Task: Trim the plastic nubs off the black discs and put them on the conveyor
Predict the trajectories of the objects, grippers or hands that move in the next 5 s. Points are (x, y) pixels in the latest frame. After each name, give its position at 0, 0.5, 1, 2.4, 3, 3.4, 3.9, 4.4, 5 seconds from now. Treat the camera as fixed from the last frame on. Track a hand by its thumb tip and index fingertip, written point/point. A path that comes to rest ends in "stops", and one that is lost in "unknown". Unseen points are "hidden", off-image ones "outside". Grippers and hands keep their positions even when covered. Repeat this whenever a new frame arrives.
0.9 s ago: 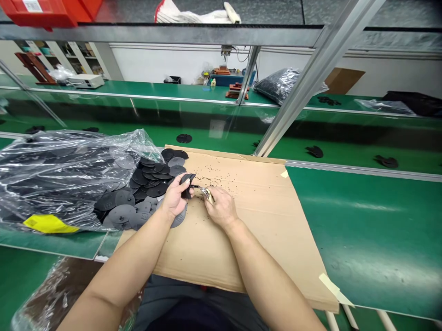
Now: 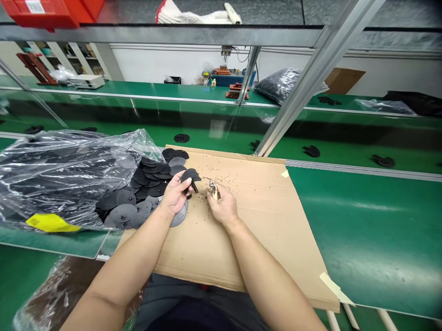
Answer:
small metal cutting pliers: (213, 189) (212, 191) (204, 198) (204, 199) (179, 218) (193, 213) (222, 190) (220, 191) (219, 192)
black plastic disc piece: (191, 177) (192, 182) (188, 186) (189, 190) (180, 172) (177, 175) (196, 186) (201, 189) (202, 190)
flat black round disc: hidden hidden hidden hidden (172, 221) (182, 211) (211, 187) (208, 188) hidden
left hand: (192, 180)/(186, 172) (192, 178)/(189, 171) (192, 181)/(194, 177) (195, 183)/(197, 180) (179, 172)/(173, 170) (181, 176)/(176, 175) (203, 189)/(203, 182) (206, 193)/(207, 184) (205, 194)/(205, 188)
right hand: (210, 193)/(208, 190) (209, 194)/(207, 190) (201, 201)/(199, 195) (202, 202)/(196, 201) (177, 221)/(174, 212) (188, 217)/(186, 215) (211, 189)/(214, 188) (208, 189)/(211, 186) (207, 192)/(211, 193)

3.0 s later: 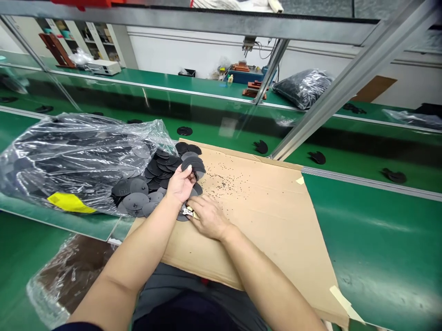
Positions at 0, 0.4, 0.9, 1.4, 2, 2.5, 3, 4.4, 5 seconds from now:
small metal cutting pliers: (190, 212) (204, 210) (237, 189) (233, 191) (233, 192) (233, 194) (229, 199) (231, 198) (240, 191)
black plastic disc piece: (193, 166) (190, 169) (206, 183) (211, 186) (211, 188) (209, 184) (210, 189) (205, 185) (212, 140)
flat black round disc: (182, 215) (193, 207) (225, 186) (222, 186) hidden hidden hidden hidden hidden
left hand: (194, 167)/(188, 164) (195, 171)/(190, 169) (218, 187)/(217, 179) (221, 191)/(221, 182) (219, 192)/(219, 186) (217, 183)/(211, 175) (218, 184)/(218, 182) (214, 183)/(211, 173) (221, 138)/(220, 127)
right hand: (187, 216)/(185, 206) (199, 213)/(197, 210) (225, 187)/(227, 186) (222, 187)/(224, 184) (221, 190)/(224, 192) (222, 189)/(220, 184) (220, 194)/(218, 192) (221, 194)/(219, 189) (232, 185)/(230, 184)

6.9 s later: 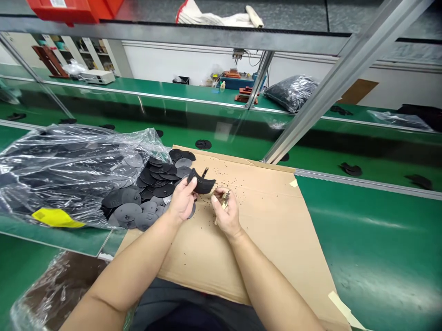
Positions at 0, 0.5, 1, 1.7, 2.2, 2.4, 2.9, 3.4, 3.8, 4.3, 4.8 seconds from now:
small metal cutting pliers: (225, 200) (223, 197) (221, 196) (217, 197) (217, 197) (217, 198) (219, 197) (213, 200) (209, 203) stops
black plastic disc piece: (201, 183) (201, 186) (199, 183) (199, 185) (199, 184) (200, 183) (201, 180) (198, 189) (202, 194) (203, 196) (188, 174)
left hand: (199, 180)/(198, 178) (201, 181)/(198, 179) (200, 182)/(198, 178) (196, 181)/(198, 185) (197, 180)/(198, 183) (197, 180)/(197, 182) (199, 181)/(194, 177) (200, 182)/(199, 180) (203, 185)/(203, 182) (203, 185)/(202, 183) (187, 172)/(184, 172)

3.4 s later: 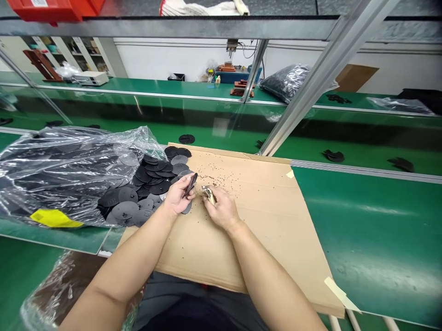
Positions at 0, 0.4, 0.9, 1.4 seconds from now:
black plastic disc piece: (191, 183) (194, 187) (195, 190) (181, 169)
left hand: (194, 177)/(194, 175) (198, 180)/(198, 177) (198, 179)/(197, 178) (181, 168)/(178, 168)
right hand: (207, 198)/(203, 191) (204, 202)/(200, 194) (209, 203)/(203, 196) (200, 202)/(197, 197)

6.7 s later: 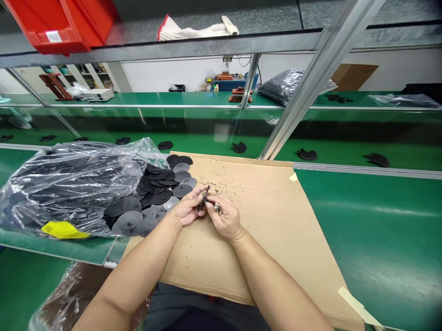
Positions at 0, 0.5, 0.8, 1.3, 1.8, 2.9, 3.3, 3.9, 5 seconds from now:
small metal cutting pliers: (217, 208) (218, 207) (227, 197) (230, 195) (232, 194) (211, 200) (209, 199) (208, 200) (206, 204)
black plastic disc piece: (204, 197) (206, 199) (199, 183) (189, 148) stops
black plastic disc piece: (238, 147) (238, 147) (238, 147) (238, 147) (244, 144) (185, 192) (185, 192) (186, 191) (190, 195)
left hand: (203, 195)/(209, 187) (206, 195)/(212, 191) (203, 180)/(200, 173) (220, 143)/(217, 138) (234, 147)/(230, 146) (191, 185)/(191, 183) (192, 186)/(191, 183) stops
right hand: (208, 204)/(204, 200) (210, 203)/(206, 202) (219, 194)/(219, 189) (223, 190)/(222, 188) (225, 188)/(225, 187) (207, 201)/(208, 190) (207, 202)/(206, 191) (214, 204)/(207, 193) (205, 208)/(201, 199)

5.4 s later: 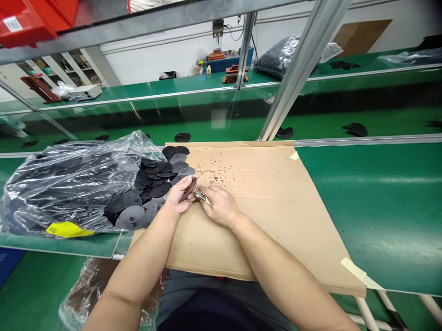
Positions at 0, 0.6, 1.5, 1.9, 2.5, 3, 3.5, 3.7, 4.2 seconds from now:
small metal cutting pliers: (202, 196) (202, 198) (186, 180) (188, 180) (214, 186) (216, 186) (223, 180) (219, 182) (218, 184)
black plastic disc piece: (189, 188) (191, 191) (169, 166) (163, 166) (190, 178) (186, 176) (192, 181) (188, 177) (195, 182)
flat black round disc: hidden hidden hidden (184, 176) (205, 183) (200, 179) (206, 185) (202, 177) (202, 181)
left hand: (195, 178)/(197, 177) (197, 179)/(198, 179) (163, 166)/(162, 169) (163, 169)/(159, 170) (198, 179)/(196, 171) (195, 178)/(190, 173) (200, 183)/(199, 177) (198, 180)/(196, 175) (201, 182)/(201, 177)
right hand: (203, 199)/(198, 191) (207, 202)/(200, 196) (185, 187)/(182, 178) (191, 183)/(187, 180) (205, 187)/(205, 181) (206, 186)/(206, 181) (213, 180)/(212, 173) (208, 182)/(209, 176) (208, 182)/(208, 182)

